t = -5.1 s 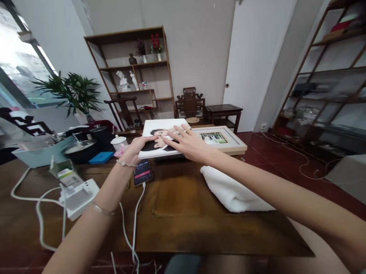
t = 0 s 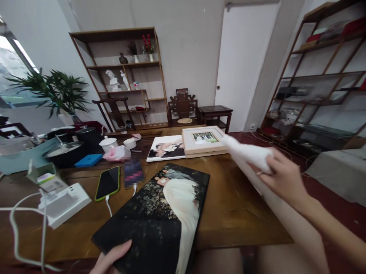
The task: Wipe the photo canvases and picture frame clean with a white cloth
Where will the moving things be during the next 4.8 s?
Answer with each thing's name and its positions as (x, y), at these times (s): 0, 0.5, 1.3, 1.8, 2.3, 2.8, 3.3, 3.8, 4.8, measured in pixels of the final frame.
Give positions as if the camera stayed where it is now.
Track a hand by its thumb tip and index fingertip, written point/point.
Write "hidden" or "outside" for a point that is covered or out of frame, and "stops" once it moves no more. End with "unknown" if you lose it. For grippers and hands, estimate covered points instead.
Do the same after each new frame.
black wedding photo canvas: hidden (198, 201) (196, 192) stops
white cloth: (247, 156) (264, 154) (232, 179) (228, 168) (237, 176) (221, 169) (223, 182) (227, 200) (224, 175)
right hand: (255, 167)/(261, 173) (280, 171)/(276, 173) (244, 201)/(223, 192) (235, 182)/(218, 177) (257, 192)/(248, 193) (230, 186)/(214, 181) (240, 206)/(221, 201) (253, 227)/(234, 227) (236, 195)/(224, 191)

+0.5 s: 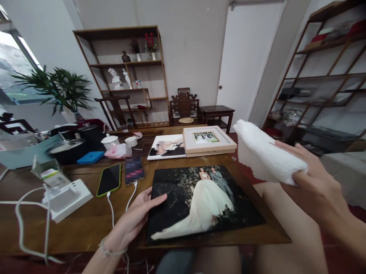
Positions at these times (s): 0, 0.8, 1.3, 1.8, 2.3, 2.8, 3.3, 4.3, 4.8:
black wedding photo canvas: (197, 199) (196, 191) stops
white cloth: (264, 155) (232, 178) (228, 168) (237, 176) (221, 169) (223, 182) (226, 200) (224, 175) (216, 204)
left hand: (167, 196)/(168, 191) (171, 190)/(163, 179) (174, 197)/(175, 182) (174, 197)/(173, 182) (175, 199)/(172, 182) (173, 198)/(174, 184) (169, 190)/(169, 179) (170, 189)/(172, 181) (171, 191)/(172, 178)
right hand: (280, 172)/(276, 173) (243, 201)/(222, 191) (235, 182)/(218, 177) (256, 193)/(247, 193) (230, 186)/(214, 181) (239, 206)/(220, 201) (251, 227)/(233, 226) (236, 195)/(223, 191) (241, 235)/(220, 235)

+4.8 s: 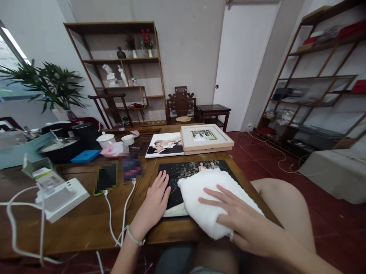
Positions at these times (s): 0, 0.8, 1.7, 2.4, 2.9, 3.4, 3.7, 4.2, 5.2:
white cloth: (214, 199) (209, 191) (213, 176) (224, 201) (208, 172) (206, 166) (199, 186) (197, 166) (222, 170)
right hand: (239, 228)/(219, 228) (226, 214)/(211, 215) (225, 194)/(212, 190) (248, 233)/(229, 232) (208, 190)/(197, 188) (205, 180)/(198, 178) (198, 208)/(185, 204) (190, 177)/(187, 176) (227, 186)/(219, 184)

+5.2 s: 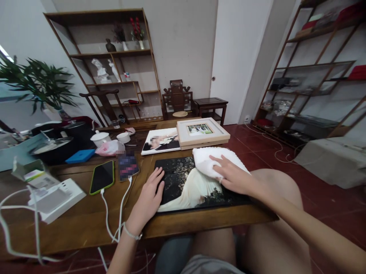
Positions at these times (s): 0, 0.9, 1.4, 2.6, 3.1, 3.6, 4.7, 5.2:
white cloth: (217, 163) (219, 168) (209, 163) (193, 193) (202, 162) (190, 198) (223, 189) (206, 157)
right hand: (222, 178)/(214, 177) (224, 185)/(216, 184) (212, 179)/(206, 177) (193, 225)/(181, 219) (198, 175)/(193, 173) (205, 227)/(192, 229) (234, 212)/(220, 204) (202, 162)/(200, 162)

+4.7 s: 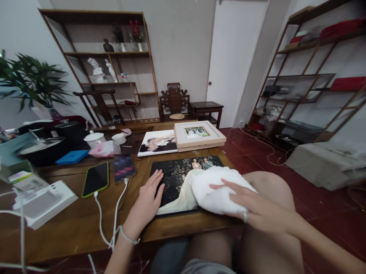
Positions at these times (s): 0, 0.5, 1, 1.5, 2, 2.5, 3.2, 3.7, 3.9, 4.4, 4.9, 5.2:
white cloth: (220, 190) (204, 159) (211, 190) (210, 175) (208, 174) (207, 195) (196, 180) (188, 168) (186, 162) (200, 198) (207, 165) (214, 187)
right hand: (231, 213)/(217, 205) (199, 164)/(198, 164) (221, 214)/(211, 212) (210, 193)/(203, 193) (209, 189)/(203, 187) (214, 220)/(202, 220) (199, 201)/(189, 200) (185, 181)/(182, 182) (179, 173)/(177, 174) (214, 225)/(203, 224) (201, 175)/(200, 177) (222, 210)/(212, 211)

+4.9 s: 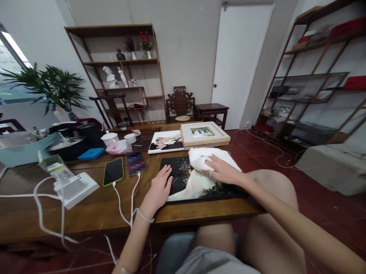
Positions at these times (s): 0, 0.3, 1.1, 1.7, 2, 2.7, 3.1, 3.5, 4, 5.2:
white cloth: (212, 161) (217, 179) (214, 162) (214, 170) (210, 163) (210, 162) (213, 161) (216, 169) (217, 185) (203, 156)
right hand: (206, 169)/(205, 171) (225, 198)/(215, 200) (210, 171)/(208, 173) (211, 182)/(209, 183) (207, 171)/(205, 173) (208, 170)/(205, 170) (212, 171)/(210, 172) (220, 181)/(214, 177) (224, 205)/(218, 207) (197, 162)/(197, 164)

